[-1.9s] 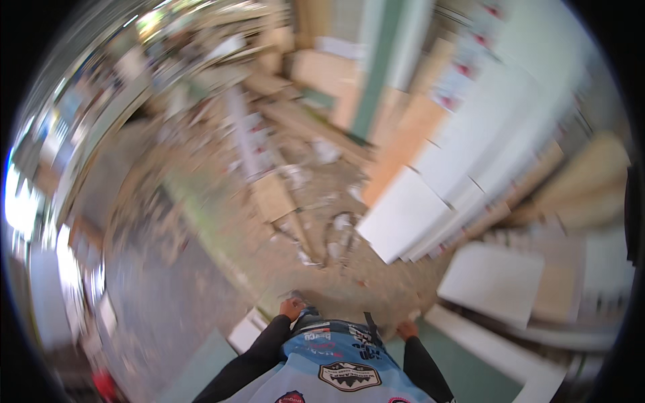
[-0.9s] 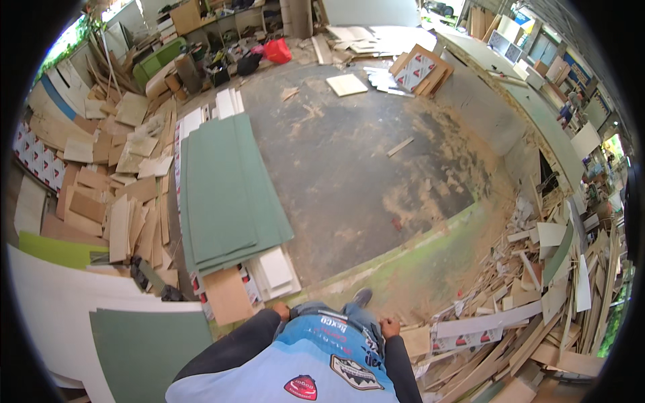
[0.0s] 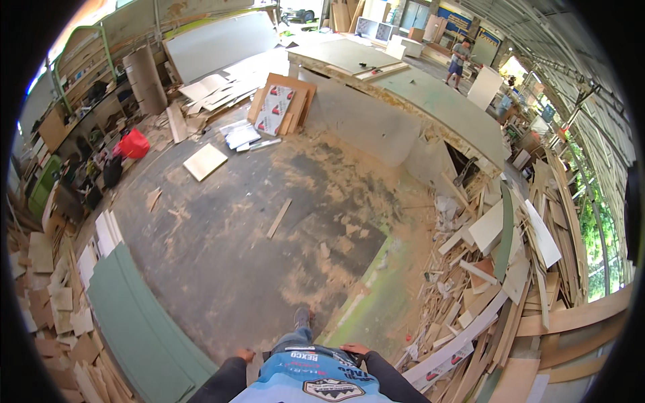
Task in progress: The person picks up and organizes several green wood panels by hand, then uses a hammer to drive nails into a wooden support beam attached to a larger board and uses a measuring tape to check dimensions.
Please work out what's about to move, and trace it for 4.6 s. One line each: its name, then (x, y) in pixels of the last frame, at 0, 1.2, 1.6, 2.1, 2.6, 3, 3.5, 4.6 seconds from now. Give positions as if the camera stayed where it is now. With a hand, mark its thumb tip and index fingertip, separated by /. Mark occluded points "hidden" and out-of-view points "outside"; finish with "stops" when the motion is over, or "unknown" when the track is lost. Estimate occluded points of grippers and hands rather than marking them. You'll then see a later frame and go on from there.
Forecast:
claw hammer with red and black handle: (374, 71) (374, 71) (374, 71) (374, 71) (377, 73) (387, 70) (419, 92) (416, 81)
black and yellow tape measure: (363, 65) (363, 65) (363, 65) (363, 65) (363, 65) (363, 68) (357, 68) (341, 81)
left hand: (256, 354)/(253, 355) (286, 226)/(283, 230) (301, 129)/(301, 132) (340, 83)/(340, 86) (345, 74)/(345, 76) (361, 77)/(360, 73) (355, 77)/(354, 75) (340, 86)/(337, 93)
right hand: (340, 350)/(338, 350) (364, 175)/(362, 177) (360, 139)/(357, 141) (373, 90)/(375, 91) (369, 83)/(375, 85) (383, 83)/(387, 88) (419, 114)/(424, 116) (377, 78)/(378, 81)

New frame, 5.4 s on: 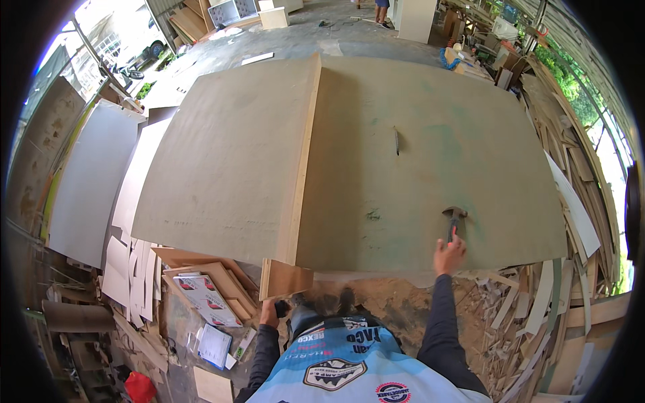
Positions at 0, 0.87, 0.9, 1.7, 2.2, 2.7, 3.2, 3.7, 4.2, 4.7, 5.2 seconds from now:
claw hammer with red and black handle: (453, 226) (324, 232) (316, 231) (302, 227) (306, 215) (283, 207) (290, 202) (279, 196) (252, 186) (247, 200) (305, 232)
black and yellow tape measure: (281, 308) hidden hidden hidden hidden hidden hidden hidden hidden hidden (212, 300)
long T-shaped wooden saw fence: (304, 171) (297, 182) (297, 182) (287, 190) (282, 188) hidden hidden hidden hidden hidden (235, 184)
left hand: (275, 292)/(283, 293) (275, 306)/(283, 303) (275, 307)/(283, 304) (266, 323)/(273, 319) (265, 323)/(272, 319) unknown
right hand: (442, 241)/(452, 238) (332, 235)/(328, 243) (327, 236)/(323, 243) (315, 231)/(310, 236) (312, 213)/(311, 219) (294, 210)/(297, 214) (301, 197)/(301, 202) (286, 190)/(288, 196) (272, 185)/(277, 190) (263, 197)/(265, 207) (328, 235)/(327, 242)

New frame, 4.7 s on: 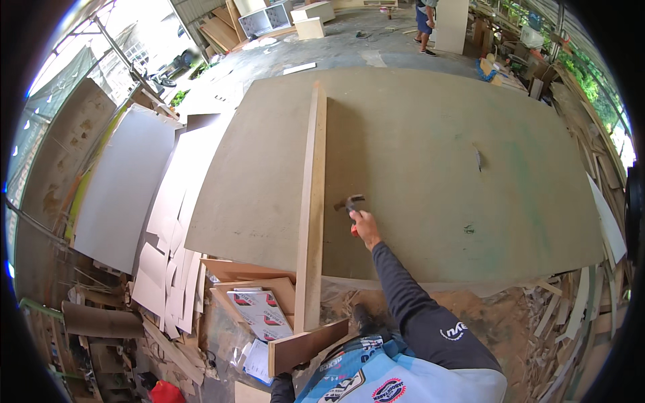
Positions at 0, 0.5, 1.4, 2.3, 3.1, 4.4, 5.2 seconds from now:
claw hammer with red and black handle: (354, 214) (421, 246) (445, 253) (431, 262) (379, 222) (333, 169) (345, 224)
black and yellow tape measure: hidden (300, 323) (272, 299) (297, 296) hidden (281, 386) (289, 361)
long T-shaped wooden saw fence: hidden (322, 196) (331, 189) (331, 188) (312, 222) (312, 215) (282, 207)
right hand: (352, 210)/(353, 220) (422, 249)/(420, 256) (443, 258)/(444, 266) (428, 269)/(430, 269) (381, 215)/(376, 225) (341, 166)/(337, 176) (350, 222)/(350, 231)

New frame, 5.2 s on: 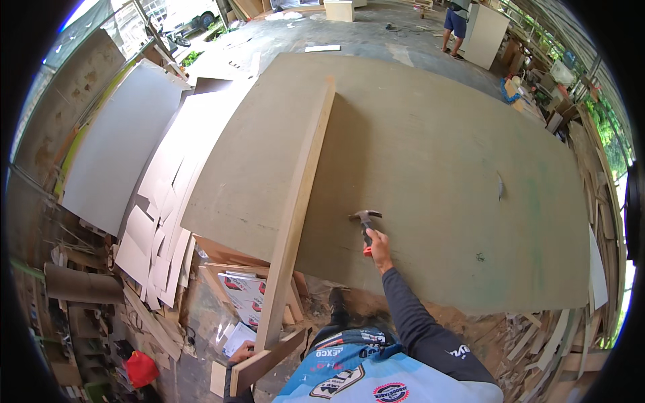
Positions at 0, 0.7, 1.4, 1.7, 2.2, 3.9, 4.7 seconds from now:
claw hammer with red and black handle: (366, 231) (438, 271) (442, 285) (439, 282) (436, 285) (441, 279) (441, 279)
black and yellow tape measure: (283, 358) (297, 333) (290, 303) (254, 277) (285, 253) (407, 304) (397, 310)
long T-shaped wooden saw fence: (299, 199) (340, 199) (349, 197) (375, 190) (375, 190) (338, 170) (275, 150)
left hand: (256, 355)/(260, 348) (309, 329)/(308, 320) (312, 308)/(293, 285) (263, 259)/(265, 255) (289, 229)/(301, 226) (336, 235)/(319, 208) (259, 218)/(250, 194)
right hand: (368, 228)/(366, 237) (432, 269)/(426, 276) (430, 285)/(430, 293) (429, 282)/(429, 292) (427, 284)/(428, 293) (396, 304)/(411, 297) (388, 306)/(401, 301)

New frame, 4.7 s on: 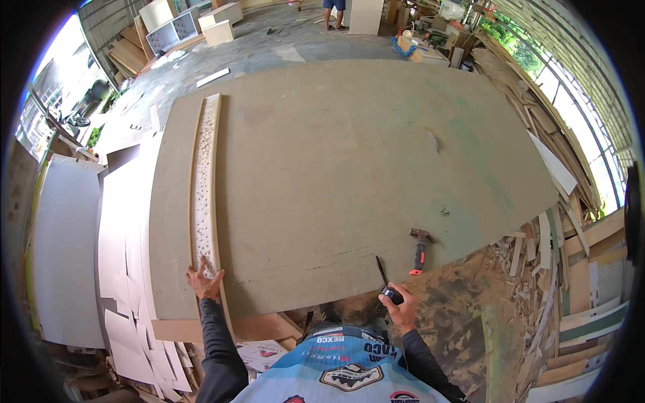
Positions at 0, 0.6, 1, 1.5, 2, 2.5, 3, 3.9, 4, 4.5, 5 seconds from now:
black and yellow tape measure: (392, 295) (364, 291) (394, 259) (466, 217) (497, 186) (457, 184) (472, 153) (467, 148) (468, 150) (464, 152) (463, 151)
long T-shaped wooden saw fence: (205, 201) (196, 204) (184, 211) stops
left hand: (221, 275)/(201, 257) (216, 260)/(194, 250) (385, 261)/(383, 253) (385, 227)/(379, 224) (280, 239)/(279, 237) (371, 195)/(371, 196) (322, 180)/(321, 181) (306, 178)/(306, 180) (305, 177)/(305, 179) (298, 182)/(298, 183) (298, 182)/(298, 182)
right hand: (382, 297)/(391, 286) (355, 297)/(361, 281) (388, 268)/(394, 248) (460, 223)/(459, 212) (489, 192)/(486, 188) (455, 187)/(453, 180) (468, 159)/(466, 153) (462, 155)/(460, 150) stops

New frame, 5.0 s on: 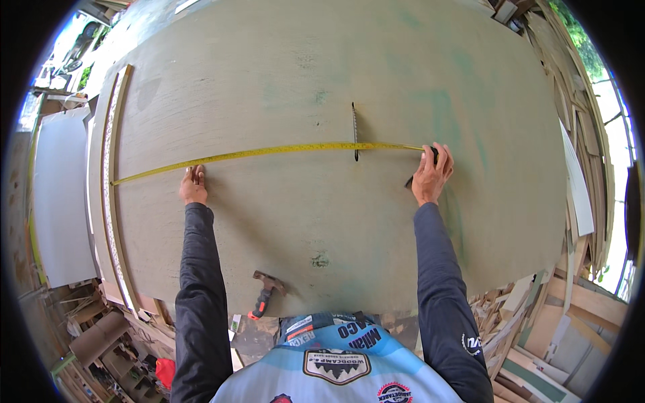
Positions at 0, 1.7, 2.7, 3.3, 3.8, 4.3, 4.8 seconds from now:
black and yellow tape measure: (431, 155) (445, 161) (420, 154) (415, 153) (412, 149) (418, 152) (421, 152)
left hand: (187, 169)/(190, 167) (125, 266)/(120, 271) (222, 158)/(217, 146) (214, 159)/(215, 153) (210, 155)/(208, 151) (214, 158)/(214, 154) (215, 159)/(215, 155)
right hand: (425, 157)/(426, 148) (436, 152)/(439, 148) (415, 152)/(416, 146) (411, 156)/(412, 147) (408, 154)/(412, 147) (412, 154)/(414, 147) (413, 152)/(414, 145)

